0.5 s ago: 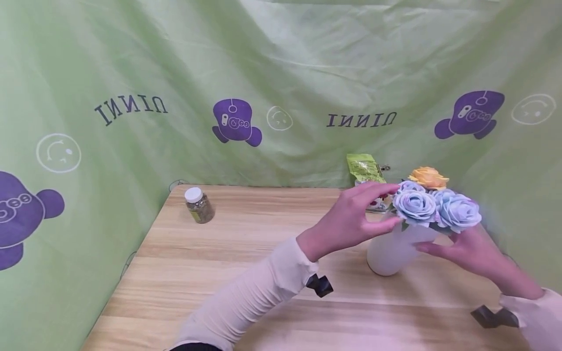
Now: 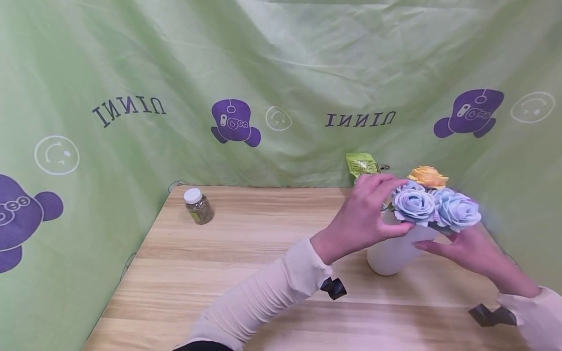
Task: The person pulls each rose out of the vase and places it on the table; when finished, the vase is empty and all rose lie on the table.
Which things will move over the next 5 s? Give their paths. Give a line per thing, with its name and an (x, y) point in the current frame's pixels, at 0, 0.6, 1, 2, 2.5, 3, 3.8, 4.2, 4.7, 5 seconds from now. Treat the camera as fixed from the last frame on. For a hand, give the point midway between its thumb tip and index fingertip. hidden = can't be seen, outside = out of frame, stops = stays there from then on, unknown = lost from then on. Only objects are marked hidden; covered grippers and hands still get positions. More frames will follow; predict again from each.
light blue rose: (414, 206) (415, 203) (412, 202) (414, 198) (420, 198) (416, 191) (405, 171) (405, 164) (391, 154) (385, 148)
left hand: (413, 206) (410, 206) (410, 207) (412, 203) (416, 200) (415, 193) (403, 174) (403, 167) (391, 158) (384, 152)

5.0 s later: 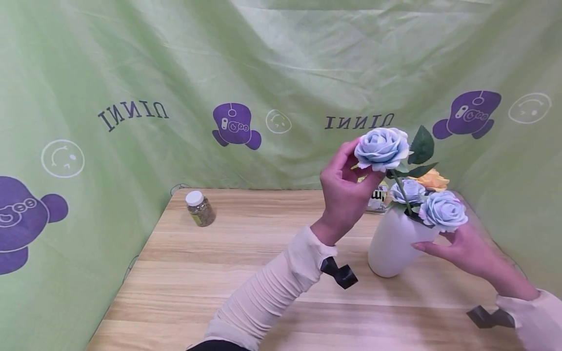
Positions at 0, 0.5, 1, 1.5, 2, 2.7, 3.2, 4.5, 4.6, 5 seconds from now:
light blue rose: (383, 149) (353, 147) (330, 153) (299, 141) (286, 138) (298, 151) (324, 177) (345, 227) (345, 228) (347, 235)
left hand: (380, 153) (356, 151) (334, 155) (309, 143) (297, 139) (307, 155) (330, 184) (347, 236) (347, 238) (349, 245)

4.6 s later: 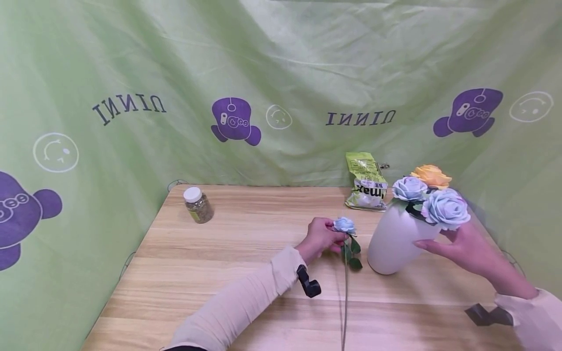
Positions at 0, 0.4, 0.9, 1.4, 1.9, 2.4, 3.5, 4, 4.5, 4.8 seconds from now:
light blue rose: (345, 226) (347, 233) (343, 233) (343, 234) (343, 236) (347, 240) (347, 240) hidden hidden hidden
left hand: (347, 236) (349, 243) (345, 240) (343, 242) (344, 236) (361, 216) (402, 193) (410, 198) (408, 195) (406, 192)

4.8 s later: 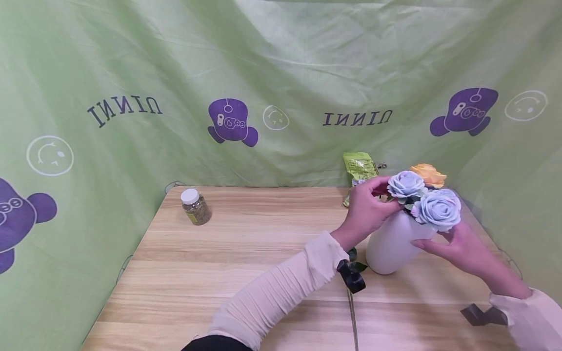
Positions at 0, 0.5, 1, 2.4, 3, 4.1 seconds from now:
light blue rose: (406, 184) (403, 182) (401, 179) (405, 173) (410, 171) (416, 166)
left hand: (404, 191) (402, 186) (401, 184) (401, 178) (403, 175) (409, 170)

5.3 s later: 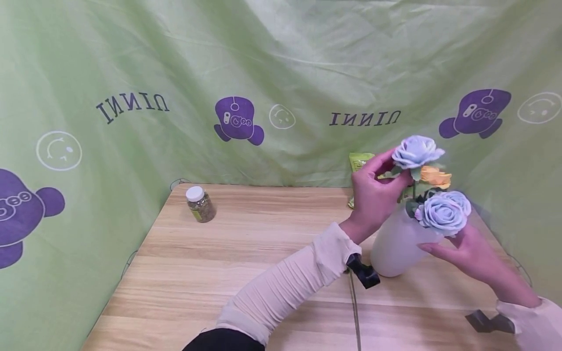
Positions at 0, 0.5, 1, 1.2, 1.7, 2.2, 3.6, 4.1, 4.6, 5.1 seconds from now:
light blue rose: (417, 152) (393, 142) (374, 136) (363, 137) (340, 138) (318, 142) (279, 139) (314, 158) (314, 184) (318, 211)
left hand: (411, 158) (391, 149) (378, 144) (368, 144) (350, 143) (330, 144) (290, 141) (318, 167) (319, 195) (320, 223)

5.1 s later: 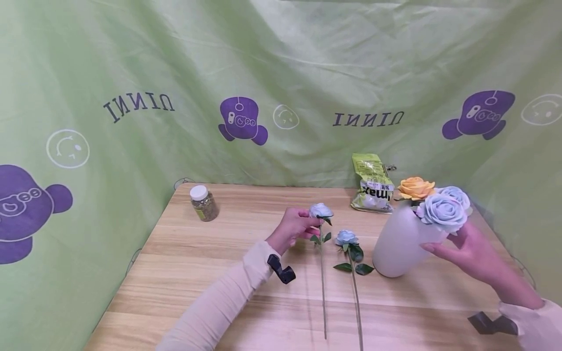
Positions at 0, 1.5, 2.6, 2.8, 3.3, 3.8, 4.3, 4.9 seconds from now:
light blue rose: (321, 211) (331, 230) (331, 233) (331, 233) hidden hidden hidden hidden
orange rose: (415, 188) (415, 188) (415, 188) (415, 188) (415, 188) (415, 188) (417, 186) (414, 177)
left hand: (323, 223) (332, 240) (332, 237) (332, 232) (359, 218) (404, 199) (415, 194) (415, 185)

